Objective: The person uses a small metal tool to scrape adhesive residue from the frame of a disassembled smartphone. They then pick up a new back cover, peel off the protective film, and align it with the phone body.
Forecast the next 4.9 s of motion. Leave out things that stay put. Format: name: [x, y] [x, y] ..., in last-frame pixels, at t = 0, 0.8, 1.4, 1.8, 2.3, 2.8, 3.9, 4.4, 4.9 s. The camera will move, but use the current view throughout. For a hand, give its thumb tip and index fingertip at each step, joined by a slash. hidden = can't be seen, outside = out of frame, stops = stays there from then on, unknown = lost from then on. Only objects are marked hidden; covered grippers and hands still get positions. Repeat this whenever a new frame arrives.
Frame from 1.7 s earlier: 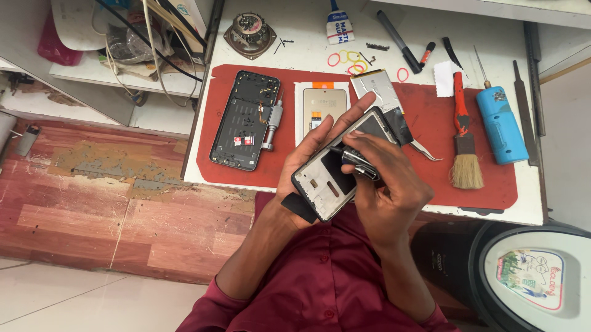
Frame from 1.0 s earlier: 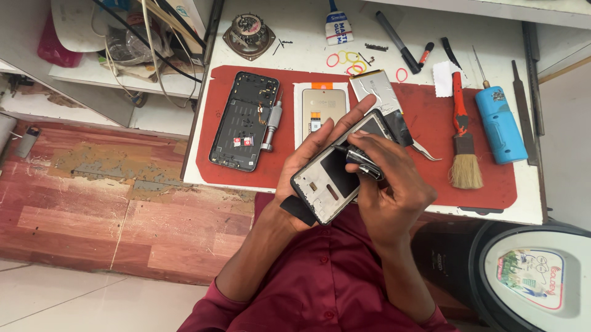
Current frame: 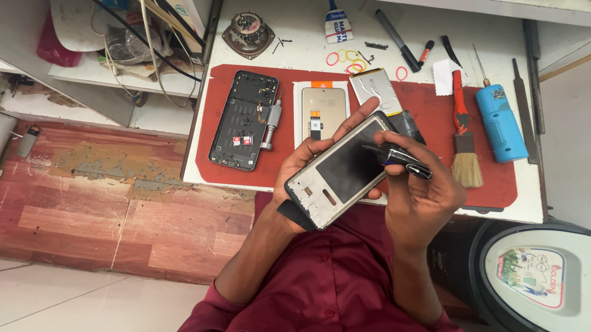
black glue tube: [403, 160] [373, 167] [369, 168] [371, 166] [370, 166] [368, 166] [374, 164] [371, 166] [369, 166]
right hand: [384, 156]/[394, 136] [365, 167]/[367, 142] [365, 165]/[363, 142] [367, 164]/[366, 138] [364, 164]/[366, 139] [365, 165]/[363, 140] [370, 162]/[370, 137] [369, 162]/[367, 138] [367, 163]/[365, 139]

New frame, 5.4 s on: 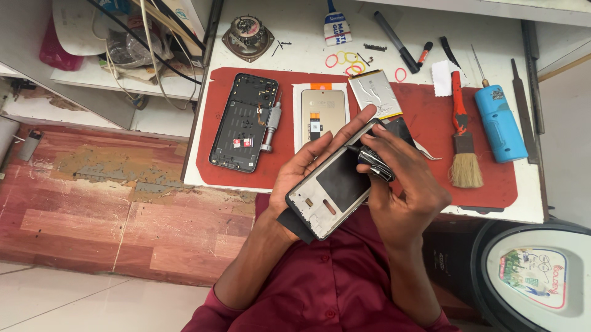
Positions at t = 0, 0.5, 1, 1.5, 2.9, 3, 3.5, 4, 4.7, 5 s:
black glue tube: [374, 163] [374, 164] [380, 161] [382, 159] [387, 155] [386, 156] [389, 154] [389, 154] [393, 150] [393, 149]
right hand: [366, 159]/[372, 136] [368, 160]/[370, 138] [371, 155]/[378, 133] [375, 156]/[379, 133] [379, 153]/[383, 129] [378, 153]/[382, 130] [383, 151]/[385, 128] [381, 149]/[387, 127] [385, 148]/[391, 123] [388, 148]/[391, 122]

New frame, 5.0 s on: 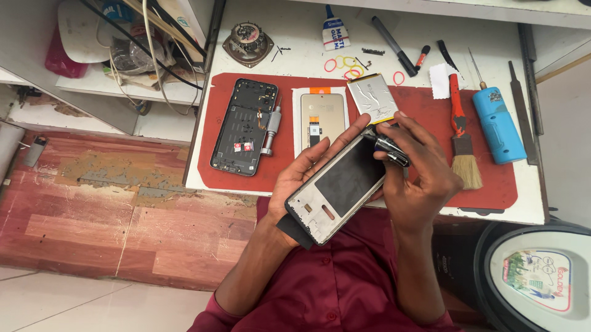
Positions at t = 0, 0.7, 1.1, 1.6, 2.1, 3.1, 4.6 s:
black glue tube: [391, 150] [395, 146] [395, 146] [397, 145] [399, 143] [401, 143] [395, 145]

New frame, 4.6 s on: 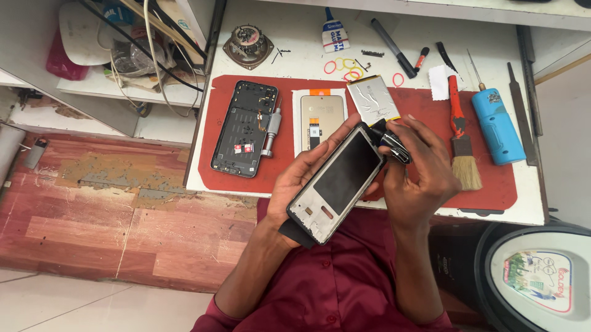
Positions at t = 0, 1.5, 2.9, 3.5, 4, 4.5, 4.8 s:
phone mid-frame with black panel: [336, 184] [332, 182] [335, 186] [327, 187] [321, 190] [313, 181] [296, 171]
black glue tube: [393, 146] [401, 152] [396, 150] [446, 152] [450, 154] [442, 139] [416, 154]
left hand: [324, 144]/[357, 119] [307, 149]/[352, 119] [322, 156]/[356, 121] [293, 148]/[345, 115] [274, 154]/[336, 116] [280, 175]/[316, 117] [321, 188]/[319, 154]
right hand: [385, 142]/[393, 123] [389, 144]/[401, 125] [383, 143]/[395, 126] [441, 152]/[447, 131] [450, 166]/[448, 136] [461, 146]/[456, 122] [433, 160]/[426, 137]

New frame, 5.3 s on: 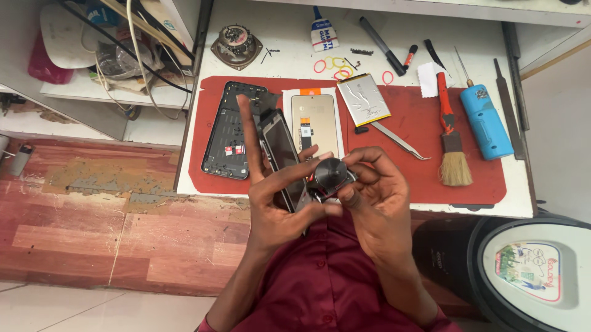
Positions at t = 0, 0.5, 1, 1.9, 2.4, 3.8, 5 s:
phone mid-frame with black panel: [284, 166] [280, 167] [279, 163] [284, 168] [282, 167] [284, 187] [249, 183]
black glue tube: [329, 179] [308, 169] [314, 167] [325, 174] [323, 176] [442, 123] [426, 108]
small black glue cap with pin: [361, 130] [361, 131] [390, 140] [393, 162] [392, 161] [495, 94] [435, 75]
left hand: [335, 208]/[320, 164] [304, 188]/[313, 169] [311, 191]/[313, 162] [323, 194]/[319, 164] [319, 195]/[317, 162] [303, 184]/[286, 134] [226, 168]/[182, 120]
right hand: [346, 190]/[348, 162] [354, 137]/[359, 124] [382, 146]/[386, 133] [393, 169]/[390, 150] [390, 163]/[389, 145] [452, 111]/[494, 86] [343, 141]/[362, 118]

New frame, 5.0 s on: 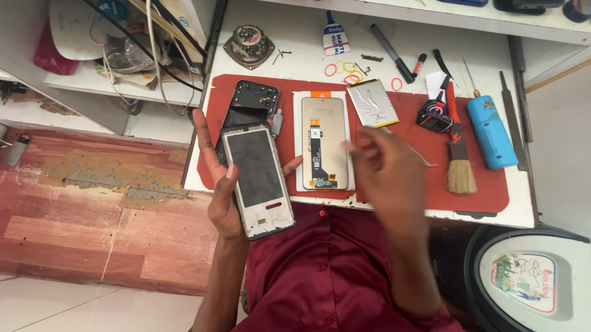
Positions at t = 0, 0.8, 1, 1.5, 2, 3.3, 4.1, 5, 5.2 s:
phone mid-frame with black panel: [258, 182] [253, 180] [256, 176] [271, 174] [286, 170] [286, 158] [280, 158] [313, 166] [315, 166]
replacement phone screen with flex cable: [324, 143] [348, 154] [382, 129] [385, 116] [401, 135] [481, 167] [354, 192] [385, 174] [376, 175]
left hand: [238, 165]/[194, 115] [218, 161]/[202, 111] [198, 152]/[212, 107] [221, 145]/[226, 100] [236, 144]/[274, 106] [228, 137]/[275, 95] [242, 178]/[233, 87] [310, 193]/[263, 90] [314, 193]/[271, 93]
right hand: [351, 145]/[370, 124] [356, 162]/[363, 140] [388, 145]/[398, 124] [375, 136]/[381, 115] [440, 145]/[403, 108] [456, 231]/[452, 155] [344, 246]/[388, 155] [365, 230]/[410, 137] [360, 234]/[401, 138]

